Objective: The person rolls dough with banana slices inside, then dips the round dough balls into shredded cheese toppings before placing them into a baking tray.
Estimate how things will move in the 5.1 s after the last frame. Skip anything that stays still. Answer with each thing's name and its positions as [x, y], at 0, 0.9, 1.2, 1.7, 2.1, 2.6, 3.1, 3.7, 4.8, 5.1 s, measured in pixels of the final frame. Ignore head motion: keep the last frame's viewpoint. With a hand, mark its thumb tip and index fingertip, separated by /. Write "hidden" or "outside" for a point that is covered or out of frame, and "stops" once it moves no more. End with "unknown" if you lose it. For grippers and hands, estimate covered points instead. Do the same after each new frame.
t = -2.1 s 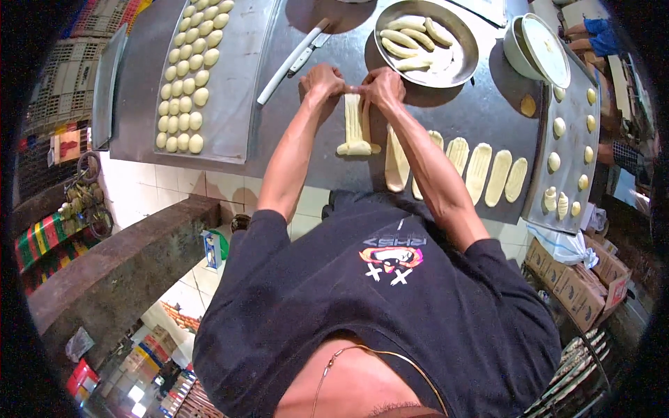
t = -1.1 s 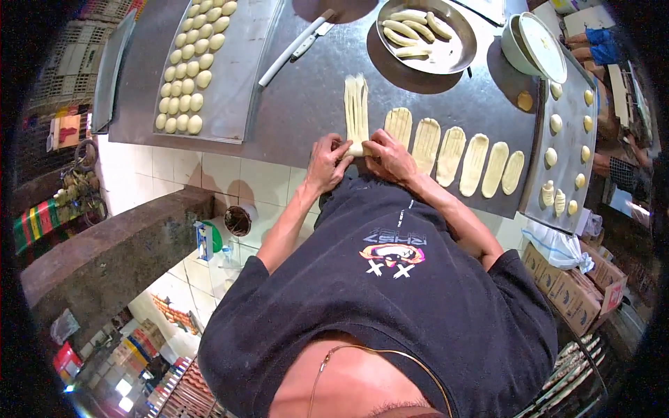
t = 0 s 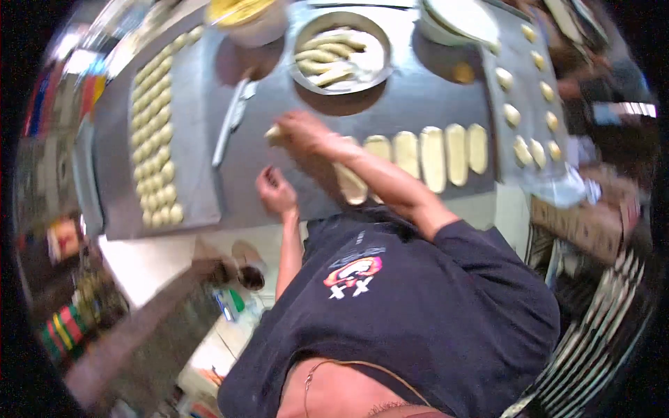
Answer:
scored dough strip: [276, 134] [526, 108] [538, 119] stops
scored dough strip: [351, 178] [351, 178] [351, 178] [351, 178] [351, 178] [350, 168] [347, 172] [350, 162] [348, 152] [342, 153]
peeled banana slice: [332, 76] [332, 76] [332, 76] [345, 74] [353, 189] [355, 188] [355, 188] [356, 178] hidden hidden
left hand: [273, 170]/[268, 166] [278, 177]/[271, 173] [285, 179]/[278, 176] [295, 176]/[290, 170] [300, 173]/[295, 168] [340, 133]/[320, 130] [339, 168]/[337, 161] [351, 184]/[352, 173] [327, 128]/[312, 119] [308, 130]/[300, 128]
right hand: [282, 146]/[279, 132] [525, 116]/[528, 103] [422, 92]/[422, 85] [346, 76]/[346, 70] [368, 192]/[362, 184] [349, 125]/[359, 119] [353, 149]/[355, 146] [360, 169]/[358, 164] [356, 120]/[361, 117] [350, 136]/[351, 131]

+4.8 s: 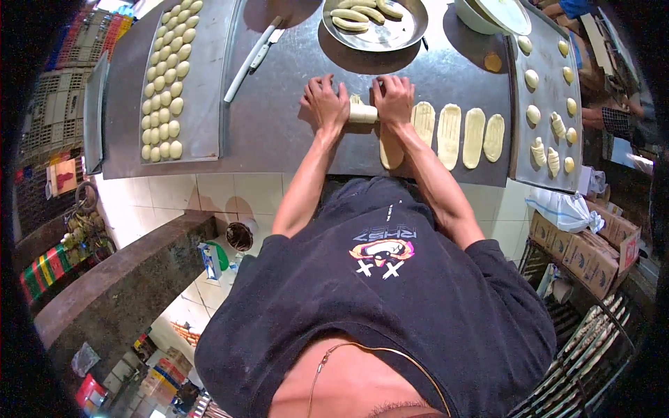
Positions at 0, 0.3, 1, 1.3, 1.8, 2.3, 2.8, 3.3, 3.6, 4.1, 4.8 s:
scored dough strip: [361, 111] [355, 109] [365, 117] [542, 98] [554, 93] stops
scored dough strip: [391, 144] [391, 144] [391, 144] [391, 144] [391, 144] [391, 144] [391, 144] [393, 131] [389, 131] [393, 129] [393, 124]
peeled banana slice: [349, 25] [349, 25] [349, 25] [349, 25] [349, 25] [342, 28] [381, 151] [386, 158] [386, 158] [386, 165] [387, 146]
left hand: [343, 85]/[330, 75] [323, 84]/[316, 82] [312, 128]/[309, 124] [303, 130]/[300, 125] [309, 128]/[305, 124] [323, 127]/[318, 123] [328, 124]/[324, 119] [386, 103]/[367, 100] [384, 94]/[365, 85] [376, 172]/[383, 167] [384, 155]/[388, 139]
right hand: [374, 83]/[379, 82] [366, 97]/[367, 92] [371, 127]/[367, 108] [531, 102]/[539, 92] [513, 75]/[517, 68] [349, 32]/[345, 24] [397, 154]/[393, 149] [401, 101]/[410, 97] [387, 94]/[400, 91] [401, 172]/[397, 165] [395, 153]/[398, 141]

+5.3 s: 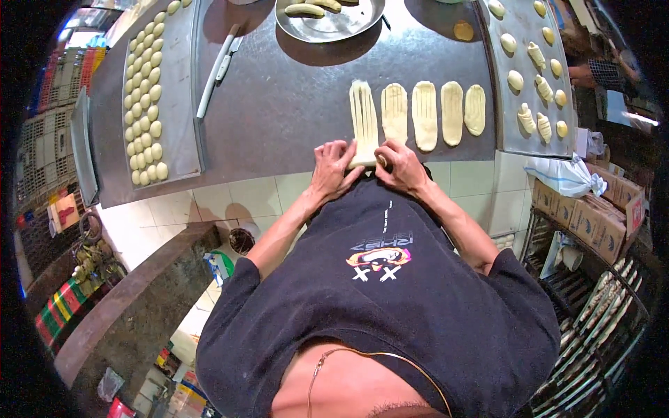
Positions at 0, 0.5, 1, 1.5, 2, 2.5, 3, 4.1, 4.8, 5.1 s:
scored dough strip: [364, 127] [363, 95] [355, 76] [458, 40] [522, 16] [528, 24] stops
peeled banana slice: outside outside outside outside outside outside [386, 129] [388, 138] [390, 136] hidden
left hand: [360, 169]/[358, 145] [334, 65]/[324, 60] [321, 120]/[318, 116] [308, 130]/[305, 124] [309, 133]/[301, 125] [321, 121]/[313, 114] [322, 121]/[317, 115] [382, 99]/[377, 91] [383, 146]/[388, 134] [387, 147]/[393, 133]
right hand: [379, 164]/[379, 154] [383, 65]/[387, 65] [357, 69]/[359, 62] [451, 54]/[453, 38] [510, 14]/[519, 11] outside [410, 133]/[404, 128] [396, 89]/[399, 88] [398, 151]/[392, 142] [397, 130]/[395, 123]

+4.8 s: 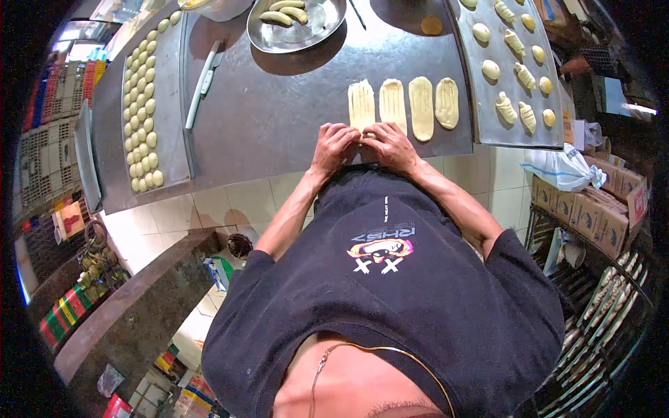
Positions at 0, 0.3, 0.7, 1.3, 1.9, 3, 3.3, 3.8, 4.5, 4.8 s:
scored dough strip: [362, 108] [360, 105] [361, 107] [359, 112] [352, 95] outside outside stops
left hand: [356, 147]/[359, 134] [360, 147]/[363, 133] [358, 145]/[361, 125] [355, 132]/[346, 112] [318, 77]/[317, 78] [315, 109]/[308, 107] [314, 111]/[306, 109] [308, 106]/[301, 103] [317, 98]/[309, 96] [315, 118]/[306, 116]
right hand: [371, 150]/[364, 142] [368, 129]/[366, 123] [372, 138]/[371, 130] [372, 127]/[373, 118] [365, 80]/[367, 74] outside outside [520, 143]/[524, 145] [511, 115]/[518, 112] [515, 87]/[523, 75]

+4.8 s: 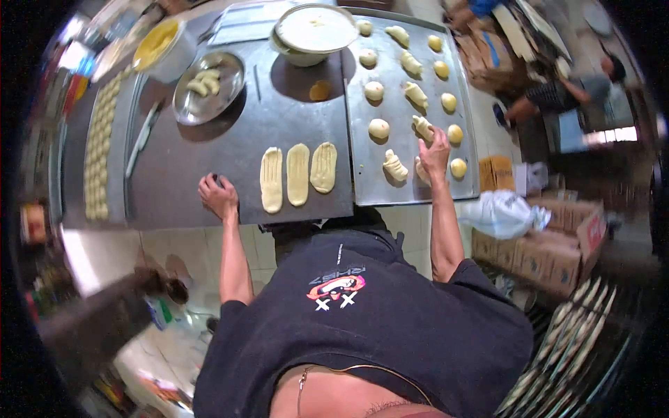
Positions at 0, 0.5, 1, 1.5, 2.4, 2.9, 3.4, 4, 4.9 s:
scored dough strip: [272, 180] [272, 180] [272, 180] [272, 180] [272, 180] [279, 179] [270, 172] [276, 166] [275, 173]
peeled banana slice: [211, 84] [211, 84] [211, 84] [222, 78] [277, 200] [280, 203] [280, 203] hidden hidden
left hand: [221, 178]/[213, 176] [299, 277]/[290, 275] [328, 283]/[324, 282] [307, 297]/[305, 294] [256, 192]/[253, 185] [278, 145]/[258, 141] [272, 202]/[272, 193] [277, 201]/[277, 185] [273, 210]/[272, 192]
right hand: [420, 141]/[429, 127] [416, 125]/[422, 110] [314, 140]/[314, 128] [226, 80]/[231, 72] [283, 199]/[284, 193] [278, 142]/[291, 139] [285, 194]/[283, 192] [282, 182]/[284, 179] [286, 201]/[288, 192]

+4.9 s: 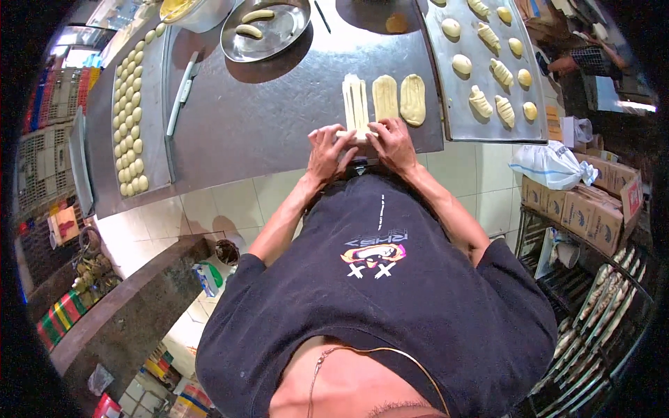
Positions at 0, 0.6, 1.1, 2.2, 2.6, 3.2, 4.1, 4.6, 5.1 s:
scored dough strip: [356, 109] [351, 86] [345, 77] [366, 37] stops
peeled banana slice: [257, 15] [257, 15] [257, 15] [270, 23] [383, 133] [385, 135] [382, 135] hidden hidden
left hand: [354, 150]/[352, 130] [340, 97]/[338, 84] [314, 75]/[315, 74] [322, 93]/[320, 90] [318, 87]/[316, 84] [379, 79]/[357, 78] [383, 141]/[384, 133] [380, 135]/[383, 118] [380, 151]/[376, 134]
right hand: [370, 139]/[371, 129] [366, 92]/[366, 84] [346, 87]/[346, 64] [274, 26]/[279, 21] [392, 134]/[391, 124] [383, 74]/[390, 71] [394, 139]/[391, 130] [393, 127]/[394, 118] [396, 147]/[395, 137]

